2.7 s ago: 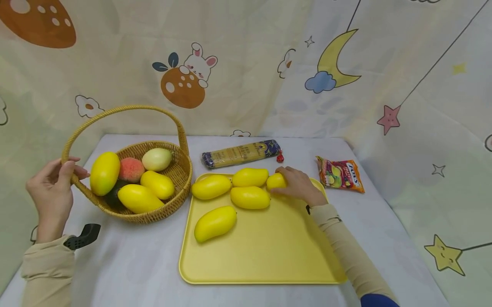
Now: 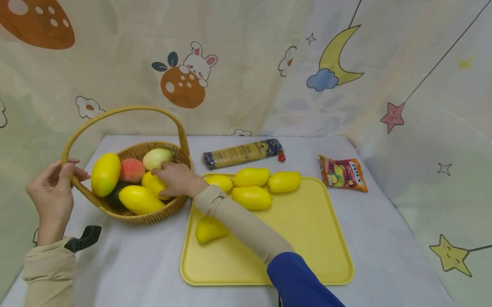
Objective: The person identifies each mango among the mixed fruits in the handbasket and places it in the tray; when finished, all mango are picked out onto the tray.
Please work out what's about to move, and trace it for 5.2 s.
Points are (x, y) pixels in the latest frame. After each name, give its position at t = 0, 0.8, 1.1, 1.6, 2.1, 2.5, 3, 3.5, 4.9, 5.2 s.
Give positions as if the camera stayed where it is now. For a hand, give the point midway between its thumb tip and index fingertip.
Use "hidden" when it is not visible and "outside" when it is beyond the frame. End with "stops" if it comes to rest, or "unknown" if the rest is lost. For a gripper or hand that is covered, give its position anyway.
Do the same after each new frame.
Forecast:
yellow mango: (155, 184) (152, 183) (153, 183) (153, 185) (155, 181) (172, 172) (209, 174) (229, 185) (251, 216) (251, 221)
right hand: (155, 184) (153, 186) (154, 186) (156, 187) (158, 183) (175, 173) (212, 174) (233, 183) (257, 216) (257, 221)

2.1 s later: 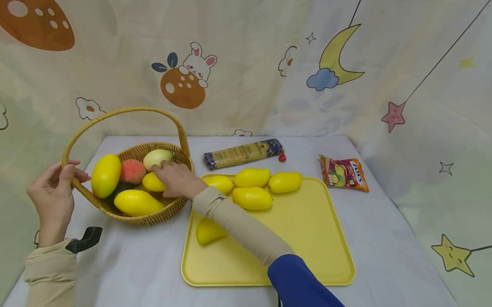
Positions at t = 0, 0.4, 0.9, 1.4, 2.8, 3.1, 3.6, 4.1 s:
yellow mango: (155, 182) (172, 173) (208, 175) (229, 185) (251, 217) (251, 222) (250, 226) (249, 227)
right hand: (159, 184) (175, 174) (212, 175) (233, 184) (258, 216) (257, 221) (255, 225) (250, 226)

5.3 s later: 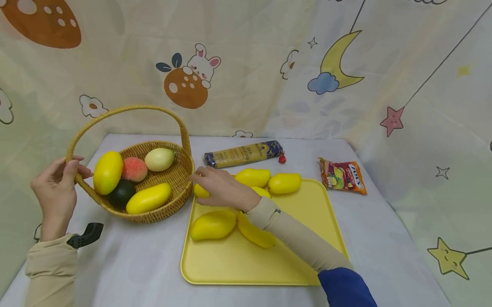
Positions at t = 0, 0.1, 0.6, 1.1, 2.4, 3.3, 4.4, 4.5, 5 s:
yellow mango: (148, 199) (148, 199) (148, 199) (145, 200) (143, 202) (157, 187) (220, 177) (225, 179) (249, 184)
right hand: (193, 191) (187, 189) (160, 191) (146, 195) (144, 202) (158, 187) (221, 177) (227, 178) (249, 185)

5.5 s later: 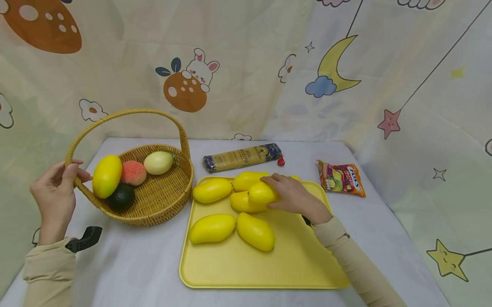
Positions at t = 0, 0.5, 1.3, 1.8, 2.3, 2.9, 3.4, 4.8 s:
yellow mango: (264, 193) (278, 199) (283, 206) (281, 208) (287, 208) stops
right hand: (266, 194) (281, 200) (286, 207) (283, 210) (275, 200) (234, 186) (192, 186) (114, 182)

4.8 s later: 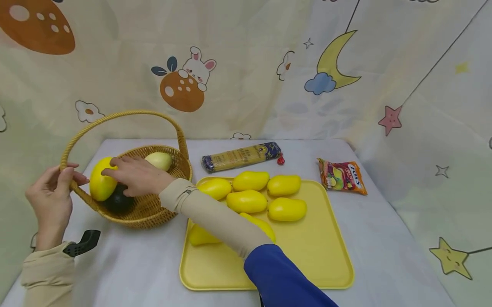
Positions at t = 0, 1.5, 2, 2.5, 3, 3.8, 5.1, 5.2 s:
yellow mango: (104, 178) (106, 180) (108, 187) (118, 186) (140, 183) (206, 182) (281, 214) (282, 217)
right hand: (111, 184) (101, 186) (105, 187) (116, 186) (139, 184) (208, 182) (284, 216) (285, 218)

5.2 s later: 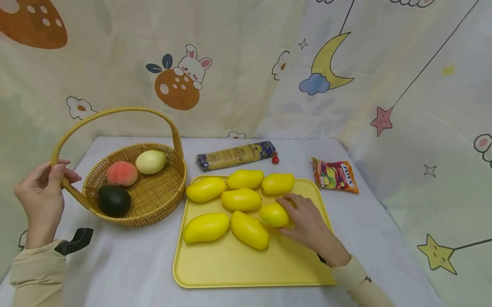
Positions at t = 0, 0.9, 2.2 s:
yellow mango: (276, 215) (286, 229) (284, 235)
right hand: (279, 216) (289, 231) (286, 238)

